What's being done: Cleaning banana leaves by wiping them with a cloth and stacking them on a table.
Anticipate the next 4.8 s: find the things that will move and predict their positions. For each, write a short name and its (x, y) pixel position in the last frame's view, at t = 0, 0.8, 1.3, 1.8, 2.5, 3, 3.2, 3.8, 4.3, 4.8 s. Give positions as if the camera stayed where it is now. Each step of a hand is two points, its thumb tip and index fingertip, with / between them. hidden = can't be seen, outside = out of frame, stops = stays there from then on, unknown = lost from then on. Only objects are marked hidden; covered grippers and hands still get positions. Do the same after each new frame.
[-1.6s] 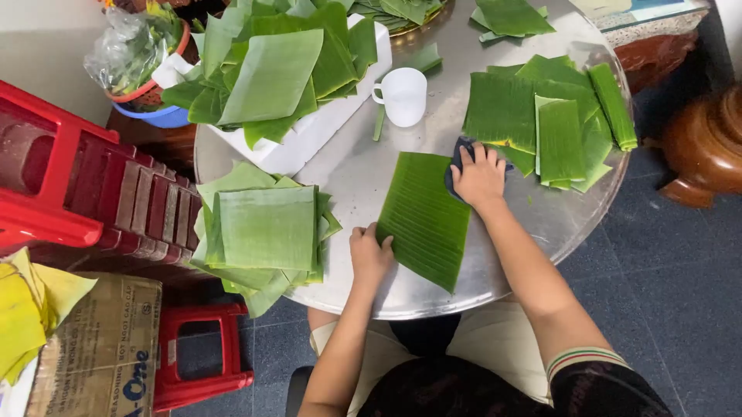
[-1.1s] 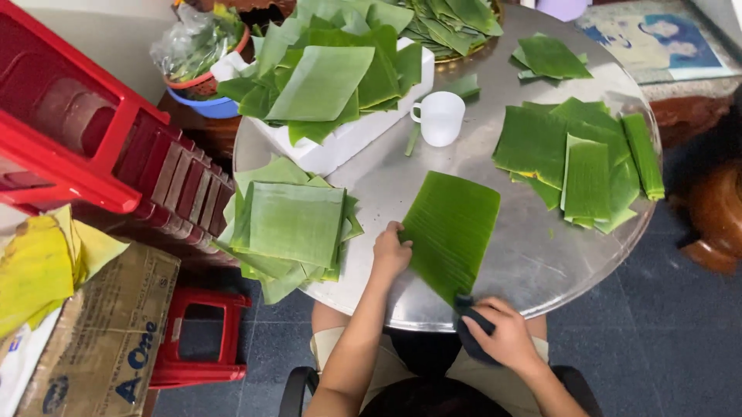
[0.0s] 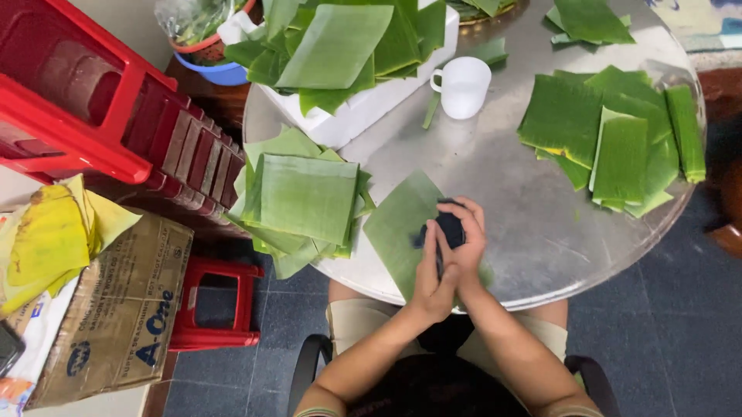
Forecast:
dark blue cloth: (444, 232) (427, 240) (398, 210) (421, 211) (457, 252) (461, 268) (419, 210) (421, 208) (438, 182) (450, 199)
flat banana leaf piece: (412, 232) (412, 232) (432, 239) (463, 219) (453, 218) (442, 211) (447, 219) (449, 226) (442, 226) (441, 231)
left hand: (456, 269)/(428, 222) (440, 241)/(437, 227) (376, 246)/(368, 230) (405, 249)/(387, 219) (387, 237)/(389, 220) (414, 241)/(385, 219) (409, 248)/(385, 230) (414, 251)/(383, 217) stops
right hand: (439, 223)/(441, 211) (447, 210)/(434, 211) (368, 227)/(367, 212) (389, 213)/(395, 200) (424, 267)/(430, 262) (451, 255)/(449, 248) (393, 224)/(388, 213) (404, 233)/(390, 217) (409, 197)/(403, 178) (416, 207)/(425, 178)

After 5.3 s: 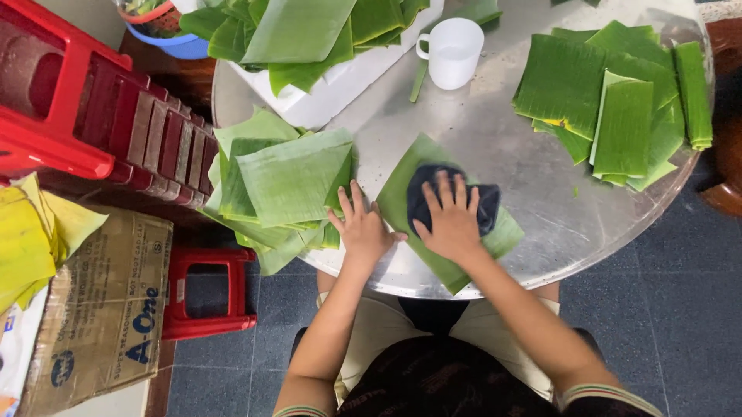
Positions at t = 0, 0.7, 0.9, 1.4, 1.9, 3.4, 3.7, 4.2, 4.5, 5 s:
dark blue cloth: (451, 200) (460, 240) (476, 236) (468, 256) (488, 257) (429, 150) (522, 211) (554, 232) (556, 233) (562, 234)
flat banana leaf piece: (448, 212) (445, 207) (439, 208) (439, 203) (441, 207) (433, 221) (436, 212) (413, 124) outside outside
left hand: (404, 239)/(372, 204) (406, 243)/(374, 205) (406, 245)/(374, 205) (435, 271)/(424, 240) (448, 305)/(446, 241) (454, 292)/(464, 277) (458, 277)/(463, 275) (363, 102)/(378, 110) (230, 12)/(222, 5) (492, 152)/(522, 111)
right hand: (415, 223)/(426, 185) (444, 274)/(431, 245) (447, 252)/(456, 214) (446, 267)/(452, 233) (462, 287)/(469, 242) (408, 162)/(404, 135) (503, 230)/(496, 198) (529, 239)/(531, 215) stops

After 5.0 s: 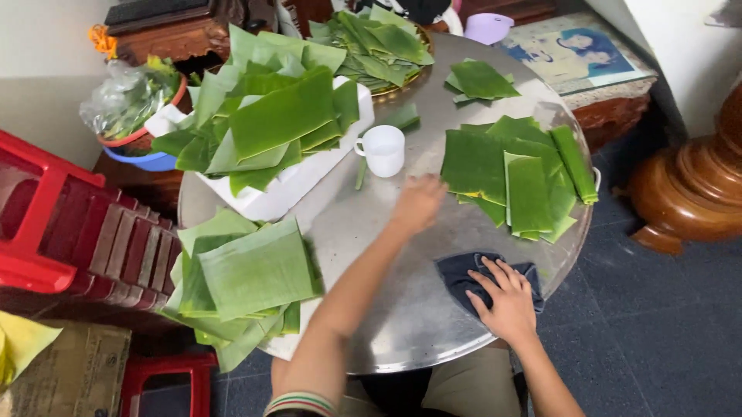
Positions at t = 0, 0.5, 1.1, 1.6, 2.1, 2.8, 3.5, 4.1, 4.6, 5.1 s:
dark blue cloth: (487, 283) (491, 281) (492, 288) (487, 289) (487, 289) (487, 289) (487, 289) (487, 289) (490, 281) (414, 251)
curled banana leaf piece: (527, 193) (527, 193) (486, 177) (403, 263) (376, 274) (391, 274) (399, 274) (408, 268) (403, 274) (395, 277)
banana leaf with yellow-stained edge: (477, 163) (453, 167) (460, 170) stops
left hand: (431, 220)/(445, 185) (440, 216)/(449, 186) (490, 221)/(501, 215) (381, 213)/(396, 203) (335, 251)/(344, 244) (311, 271)/(328, 280) (369, 302)/(349, 300) (401, 303)/(402, 293) (392, 315)/(366, 258) (389, 319)/(358, 247)
right hand: (469, 294)/(470, 273) (470, 292)/(471, 272) (474, 292)/(474, 272) (425, 307)/(448, 251) (393, 281)/(399, 250) (438, 250)/(438, 249) (445, 238)/(446, 236) (438, 289)/(466, 250) (466, 291)/(468, 263) (436, 236)/(432, 233)

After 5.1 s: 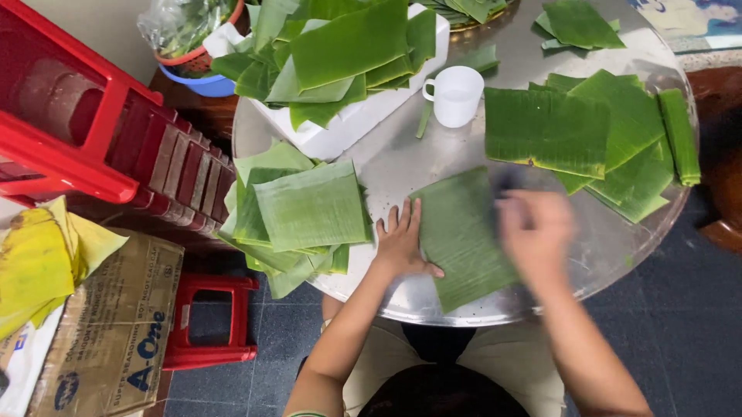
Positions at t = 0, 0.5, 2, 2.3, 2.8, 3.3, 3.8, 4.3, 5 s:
dark blue cloth: (512, 214) (454, 216) (442, 198) (439, 188) (439, 183) (464, 169) (495, 168) (491, 174) (486, 169)
curled banana leaf piece: (464, 239) (475, 238) (474, 231) (474, 229) (477, 226) (470, 234) stops
left hand: (442, 279)/(417, 202) (442, 277)/(406, 206) (443, 271)/(413, 217) (444, 273)/(412, 216) (438, 240)/(412, 210) (439, 237)/(415, 195) (438, 240)/(415, 191) stops
right hand: (511, 201)/(507, 197) (412, 205)/(418, 202) (405, 197)/(407, 189) (399, 182)/(411, 171) (408, 184)/(404, 181) (429, 176)/(425, 172) (465, 157)/(467, 149) (456, 169)/(456, 160) (448, 175)/(450, 162)

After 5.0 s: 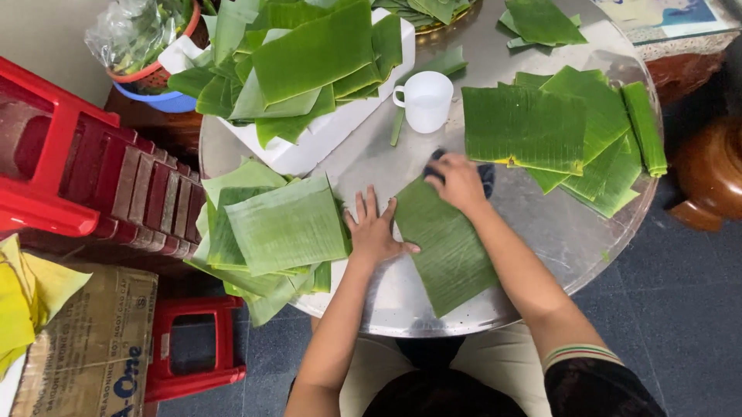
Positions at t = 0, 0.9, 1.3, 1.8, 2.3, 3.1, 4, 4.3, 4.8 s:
dark blue cloth: (464, 176) (456, 302) (454, 267) (408, 236) (433, 309) (435, 229) (437, 274) (460, 226) (470, 191)
curled banana leaf piece: (450, 243) (453, 230) (439, 228) (452, 248) (450, 244) (445, 249) (451, 239) (442, 247) (449, 238)
left hand: (418, 254)/(393, 200) (409, 243)/(394, 203) (402, 248)/(399, 215) (392, 244)/(395, 222) (415, 276)/(396, 217) (413, 279)/(395, 217) (438, 314)/(404, 252) (440, 316)/(407, 253) (432, 315)/(436, 302)
right hand: (427, 179)/(428, 166) (434, 325)/(423, 318) (455, 235)/(439, 223) (405, 234)/(401, 226) (419, 306)/(413, 294) (422, 231)/(412, 226) (428, 285)/(413, 270) (453, 231)/(445, 222) (464, 178)/(456, 170)

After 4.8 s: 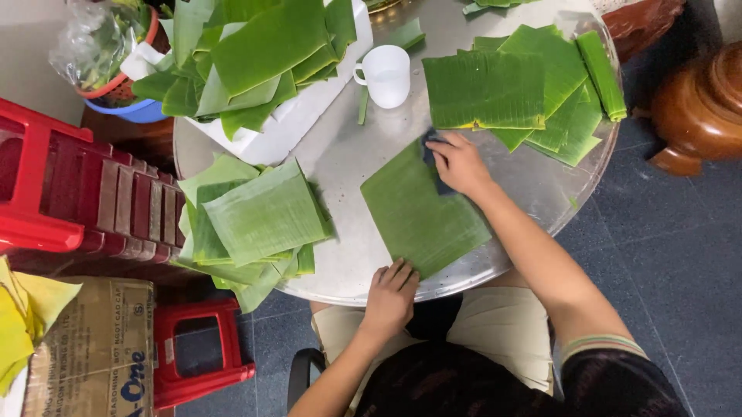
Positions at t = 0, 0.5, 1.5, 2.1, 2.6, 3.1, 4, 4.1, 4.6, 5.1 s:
dark blue cloth: (441, 162) (477, 193) (378, 209) (434, 175) (411, 206) (444, 184) (402, 252) (409, 239) (434, 273) (439, 266)
curled banana leaf piece: (425, 211) (422, 209) (441, 205) (431, 214) (433, 208) (432, 208) (406, 199) (405, 198) (387, 137) (230, 23)
left hand: (417, 288)/(420, 274) (406, 273)/(412, 269) (357, 221)/(358, 212) (361, 226)/(359, 211) (362, 225)/(357, 211) (371, 207)/(365, 205) (341, 179)/(337, 182) (340, 179)/(335, 182) (315, 132)/(319, 112) (232, 83)/(238, 81)
right hand: (434, 150)/(425, 144) (481, 196)/(472, 190) (364, 218)/(354, 211) (418, 179)/(415, 171) (407, 211)/(395, 207) (435, 182)/(426, 178) (391, 267)/(377, 258) (398, 244)/(391, 237) (432, 281)/(422, 271) (433, 273)/(425, 263)

